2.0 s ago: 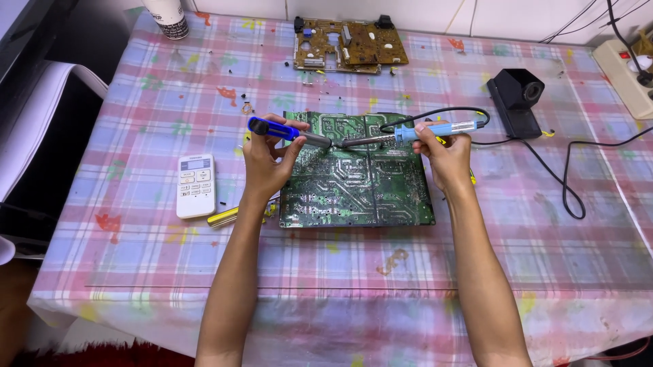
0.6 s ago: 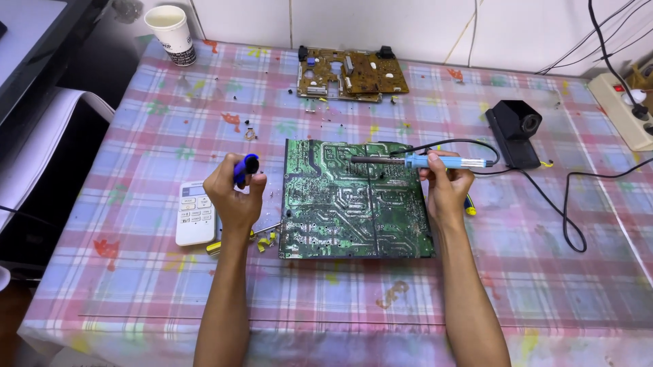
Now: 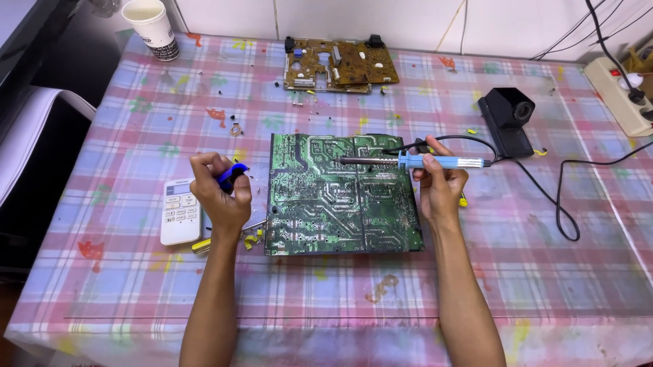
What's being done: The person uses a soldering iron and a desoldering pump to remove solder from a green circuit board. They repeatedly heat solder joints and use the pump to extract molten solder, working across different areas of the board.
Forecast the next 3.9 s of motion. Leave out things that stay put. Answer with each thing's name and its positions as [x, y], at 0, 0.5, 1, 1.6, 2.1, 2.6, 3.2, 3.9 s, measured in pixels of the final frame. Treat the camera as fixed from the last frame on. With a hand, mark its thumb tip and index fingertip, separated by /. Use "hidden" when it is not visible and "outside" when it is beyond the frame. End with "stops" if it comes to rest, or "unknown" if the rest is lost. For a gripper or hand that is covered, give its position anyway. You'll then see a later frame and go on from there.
light blue soldering iron: [413, 162] [415, 161] [415, 161] [418, 159] [541, 160] [580, 143] [561, 130] [528, 146]
blue and grey desoldering pump: [230, 177] [220, 186] [217, 169] [208, 166] [204, 160] [200, 162] [216, 156] [217, 155]
left hand: [246, 170]/[223, 169] [231, 204]/[224, 167] [220, 168]/[195, 174] [214, 159]/[216, 150] [216, 147]/[203, 141] [213, 146]/[200, 143] [230, 145]/[222, 139] [226, 146]/[214, 132]
right hand: [424, 154]/[430, 138] [427, 153]/[426, 145] [428, 153]/[426, 148] [434, 152]/[438, 137] [559, 169]/[568, 171] [598, 142]/[595, 145] [578, 128]/[577, 130] [540, 146]/[544, 152]

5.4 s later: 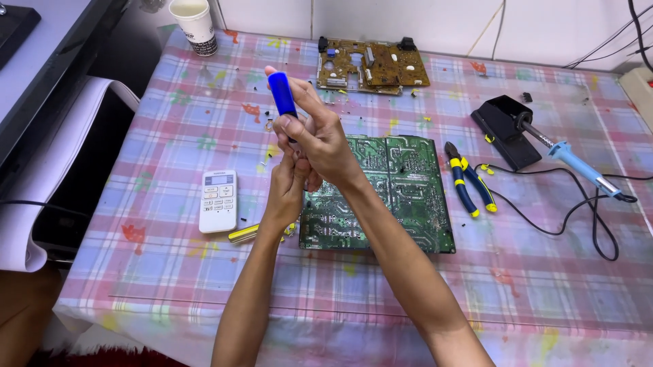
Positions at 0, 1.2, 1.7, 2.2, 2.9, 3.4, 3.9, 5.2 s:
light blue soldering iron: [561, 152] [561, 152] [575, 149] [477, 120] [411, 153] [388, 168] [388, 173] [393, 173]
blue and grey desoldering pump: [289, 117] [268, 133] [249, 142] [244, 142] [291, 150] [299, 154] [295, 148] [286, 145]
left hand: [304, 159]/[315, 165] [285, 138]/[279, 129] [272, 140]/[252, 129] [254, 138]/[236, 130] [306, 148]/[289, 139] [312, 153]/[298, 145] [306, 149]/[294, 142] [296, 145]/[284, 137]
right hand: [282, 117]/[275, 73] [554, 169]/[563, 171] [591, 154]/[594, 150] [489, 114]/[494, 113] [424, 154]/[430, 152] [391, 172]/[400, 173] [394, 177]/[400, 180] [401, 182]/[403, 179]

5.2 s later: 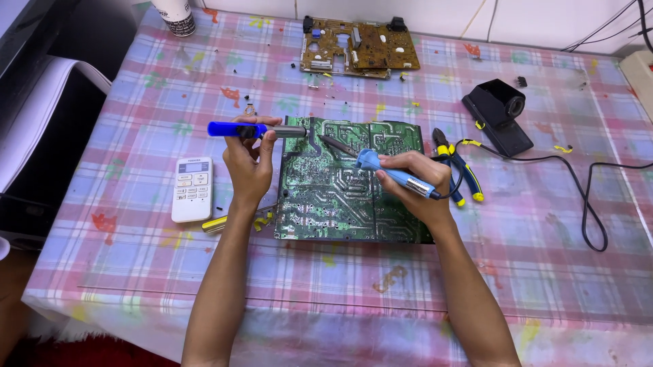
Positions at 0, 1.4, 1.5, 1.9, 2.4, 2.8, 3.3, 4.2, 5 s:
light blue soldering iron: [370, 160] [327, 101] [323, 99] [317, 100] [331, 106] [327, 101] [324, 104] [321, 103] [316, 102]
blue and grey desoldering pump: [257, 131] [238, 130] [238, 130] [233, 130] [245, 132] stops
left hand: [268, 130]/[254, 122] [251, 127]/[237, 121] [251, 127]/[236, 122] [246, 127]/[232, 121] [258, 130]/[241, 121] [260, 129]/[243, 121] stops
right hand: [378, 170]/[381, 167] [317, 97]/[342, 97] [316, 91]/[344, 98] [315, 93]/[321, 98] [329, 106]/[330, 95] [321, 95]/[329, 95] [325, 100]/[321, 98] [321, 104]/[316, 98] [315, 99]/[315, 97]

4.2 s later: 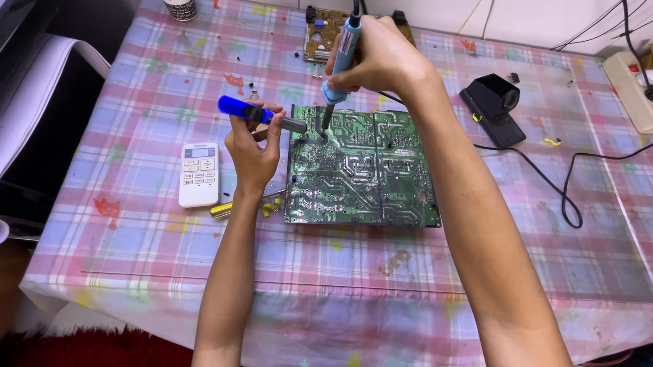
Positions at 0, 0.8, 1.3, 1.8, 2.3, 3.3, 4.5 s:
light blue soldering iron: [336, 87] [331, 86] [339, 83] [331, 85] [360, 84] [402, 147] [381, 177]
blue and grey desoldering pump: [264, 116] [263, 115] [265, 116] [264, 115] [271, 116] [286, 120] [285, 120]
left hand: [280, 115]/[261, 106] [278, 115]/[259, 105] [280, 115]/[261, 106] [278, 113]/[259, 105] [283, 117]/[267, 107] [299, 121]/[285, 110] [298, 122]/[283, 110]
right hand: [338, 87]/[333, 82] [332, 82]/[332, 80] [330, 78]/[339, 74] [316, 75]/[333, 74] [359, 71]/[372, 71] [406, 146]/[413, 142] [381, 189]/[382, 191]

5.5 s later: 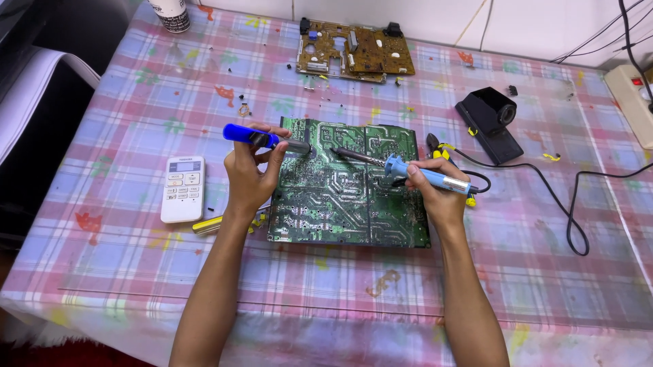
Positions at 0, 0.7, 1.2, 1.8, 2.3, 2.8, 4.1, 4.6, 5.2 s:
light blue soldering iron: [398, 168] [396, 168] [398, 164] [400, 152] [400, 159] [405, 161] [394, 161] [396, 152] [396, 158]
right hand: [410, 164]/[413, 163] [408, 164]/[411, 162] [411, 158]/[413, 160] [414, 145]/[416, 149] [412, 151]/[414, 154] [417, 152]/[420, 155] [406, 155]/[410, 157] [410, 139]/[413, 148] [411, 147]/[413, 155]

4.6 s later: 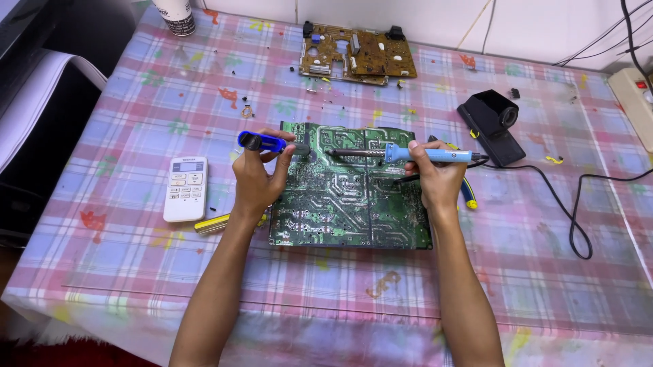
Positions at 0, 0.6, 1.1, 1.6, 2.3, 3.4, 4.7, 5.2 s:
light blue soldering iron: [397, 153] [397, 159] [381, 175] [381, 175] [384, 174] [379, 175] [378, 152] [346, 205]
blue and grey desoldering pump: [276, 145] [271, 143] [227, 137] [231, 137] [229, 148] [251, 129] [248, 130] [246, 132]
left hand: [292, 145]/[278, 134] [287, 143]/[274, 136] [242, 129]/[235, 122] [246, 134]/[249, 137] [239, 140]/[251, 162] [266, 130]/[250, 112] [265, 130]/[244, 117] [266, 133]/[243, 119]
right hand: [410, 141]/[414, 149] [412, 149]/[414, 157] [385, 178]/[392, 177] [389, 177]/[394, 180] [393, 173]/[398, 177] [388, 172]/[392, 177] [382, 145]/[391, 145] [347, 216]/[352, 219]

